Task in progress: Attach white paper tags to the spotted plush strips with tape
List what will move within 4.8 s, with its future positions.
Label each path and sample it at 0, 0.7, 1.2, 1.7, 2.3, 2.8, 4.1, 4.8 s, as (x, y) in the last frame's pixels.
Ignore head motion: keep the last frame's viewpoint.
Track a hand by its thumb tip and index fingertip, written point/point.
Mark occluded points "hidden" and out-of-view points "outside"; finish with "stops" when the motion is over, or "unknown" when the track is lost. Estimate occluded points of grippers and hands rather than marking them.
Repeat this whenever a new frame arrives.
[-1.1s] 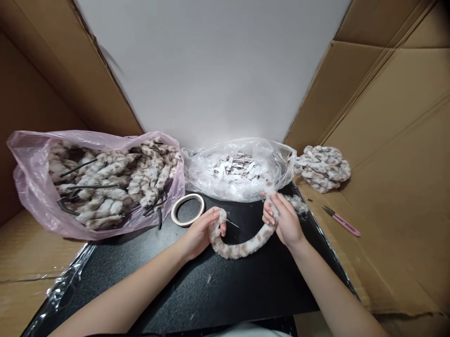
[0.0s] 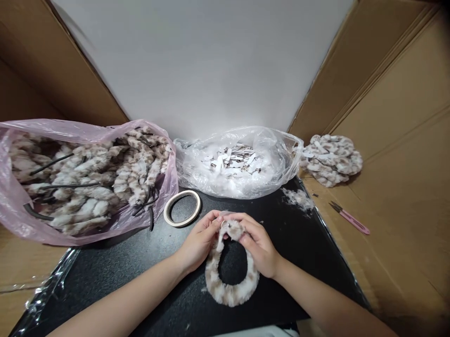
spotted plush strip: (231, 295) (234, 297) (233, 299) (232, 295) (234, 300) (228, 291) (241, 313) (238, 289)
left hand: (226, 217)/(226, 220) (232, 230)/(229, 218) (235, 238)/(237, 224) (227, 229)/(230, 226) (226, 227)/(221, 233) (229, 228)/(220, 234) (228, 243)/(222, 262) (232, 236)/(221, 248)
right hand: (239, 233)/(229, 240) (242, 230)/(241, 240) (239, 232)/(232, 236) (236, 232)/(235, 231) (228, 241)/(230, 228) (235, 236)/(236, 242) (229, 240)/(227, 243) (238, 232)/(242, 245)

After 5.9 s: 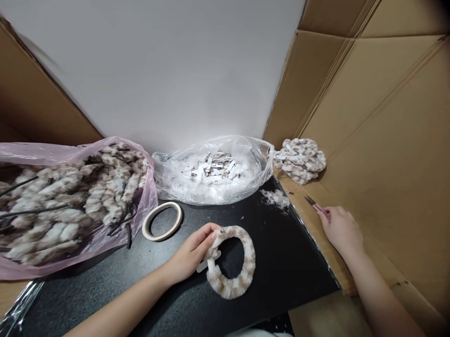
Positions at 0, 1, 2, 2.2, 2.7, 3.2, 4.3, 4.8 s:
spotted plush strip: (238, 286) (262, 238) (266, 224) (268, 225) (269, 224) (269, 224) (218, 280) (212, 282)
pink thread snips: (320, 210) (279, 221) (280, 210) (280, 211) (280, 209) (277, 210) (312, 210) (312, 210)
left hand: (220, 233)/(223, 237) (259, 216)/(253, 227) (264, 206)/(258, 217) (267, 206)/(261, 216) (268, 207)/(263, 216) (270, 205)/(263, 214) (208, 213)/(203, 228) (203, 213)/(204, 221)
right hand: (320, 211)/(323, 213) (275, 226)/(279, 242) (275, 212)/(279, 227) (275, 213)/(283, 229) (279, 211)/(284, 229) (276, 211)/(284, 230) (260, 182)/(257, 178) (226, 177)/(227, 179)

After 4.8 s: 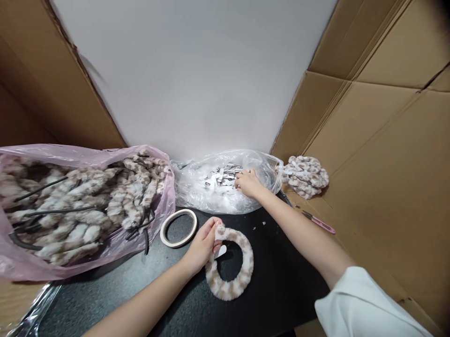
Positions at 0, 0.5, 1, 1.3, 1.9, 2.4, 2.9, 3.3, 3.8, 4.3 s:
spotted plush strip: (233, 289) (234, 290) (234, 289) (235, 290) (238, 293) (232, 296) (228, 309) (220, 304) (223, 319) (236, 313)
roll of white tape: (179, 228) (179, 228) (179, 228) (179, 228) (179, 228) (179, 228) (179, 228) (179, 228) (179, 229) (207, 199)
small white tag clip: hidden hidden hidden hidden (275, 211) (216, 242) (218, 251) (216, 246) hidden hidden
left hand: (224, 220)/(221, 229) (224, 221)/(221, 230) (224, 222)/(222, 230) (224, 223)/(224, 230) (228, 224)/(229, 229) (216, 232)/(216, 242) (220, 248)/(213, 251) (214, 249)/(206, 254) (220, 271)/(214, 264) (223, 274)/(229, 287)

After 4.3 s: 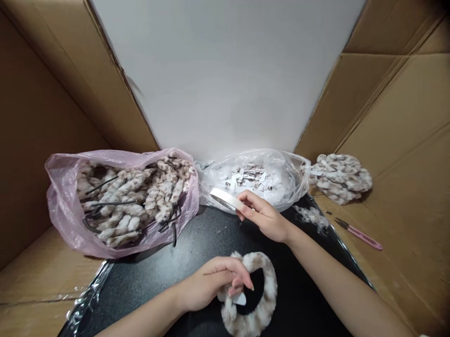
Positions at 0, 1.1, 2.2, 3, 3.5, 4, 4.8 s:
spotted plush strip: (257, 320) (237, 198) (233, 206) (222, 212) (223, 208) (228, 205) (223, 235)
roll of white tape: (227, 199) (247, 210) (240, 220) (236, 212) (234, 213) (239, 213) (211, 236)
piece of white tape: hidden hidden (250, 226) (260, 213) (257, 207) (253, 234) (295, 186)
left hand: (244, 276)/(249, 290) (244, 217)/(240, 208) (241, 220)/(225, 225) (242, 219)/(216, 228) (237, 218)/(218, 230) (240, 220)/(220, 232) (228, 250)/(230, 242)
right hand: (240, 207)/(237, 212) (247, 212)/(255, 207) (255, 227)/(262, 209) (284, 214)/(273, 197) (270, 198)/(268, 185) (245, 220)/(251, 224) (293, 189)/(298, 191)

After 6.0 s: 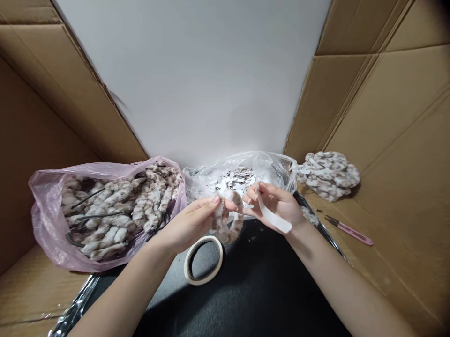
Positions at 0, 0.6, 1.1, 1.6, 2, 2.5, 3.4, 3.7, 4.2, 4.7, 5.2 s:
spotted plush strip: (231, 231) (236, 242) (226, 234) (228, 228) (230, 225) (251, 222) (249, 224) (243, 234) (235, 244) (247, 272) (247, 223)
piece of white tape: (271, 216) (261, 222) (251, 242) (244, 243) (244, 237) hidden hidden hidden (231, 213) (234, 222) (243, 241)
left hand: (224, 198)/(234, 212) (233, 208)/(238, 224) (231, 203)/(223, 204) (230, 206)/(229, 209) (233, 208)/(235, 206) (244, 230)/(253, 229) (240, 222)/(246, 223) (239, 216)/(235, 217) (239, 214)/(239, 218) (231, 223)/(238, 231) (241, 228)/(239, 236)
right hand: (257, 184)/(258, 195) (250, 193)/(250, 202) (230, 215)/(235, 222) (230, 212)/(234, 219) (233, 208)/(237, 217) (240, 203)/(240, 215) (237, 212)/(246, 194) (236, 212)/(245, 199) (242, 214)/(242, 207) (248, 225)/(245, 218) (252, 214)/(248, 205)

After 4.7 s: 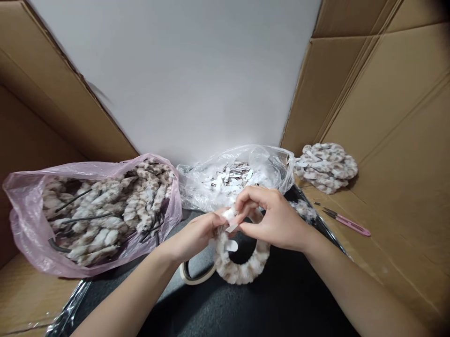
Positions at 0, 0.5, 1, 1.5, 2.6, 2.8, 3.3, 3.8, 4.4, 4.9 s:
spotted plush strip: (243, 272) (243, 220) (247, 219) (248, 224) (239, 229) (233, 228) (231, 236) (230, 233) (250, 219) (251, 223)
piece of white tape: (229, 220) (239, 239) hidden hidden hidden hidden (228, 208) (231, 214) hidden hidden
left hand: (226, 221)/(233, 229) (236, 225)/(235, 234) (227, 217)/(241, 212) (234, 220)/(239, 221) (237, 216)/(230, 219) (233, 209)/(224, 208) (230, 209)/(223, 227) (233, 213)/(232, 230) (231, 215)/(242, 210) (240, 227)/(243, 228)
right hand: (244, 223)/(240, 216) (248, 212)/(243, 202) (237, 207)/(235, 201) (236, 212)/(240, 194) (235, 211)/(240, 195) (234, 209)/(238, 193) (235, 212)/(237, 193) (245, 216)/(235, 204) (236, 209)/(232, 208) (238, 216)/(237, 197)

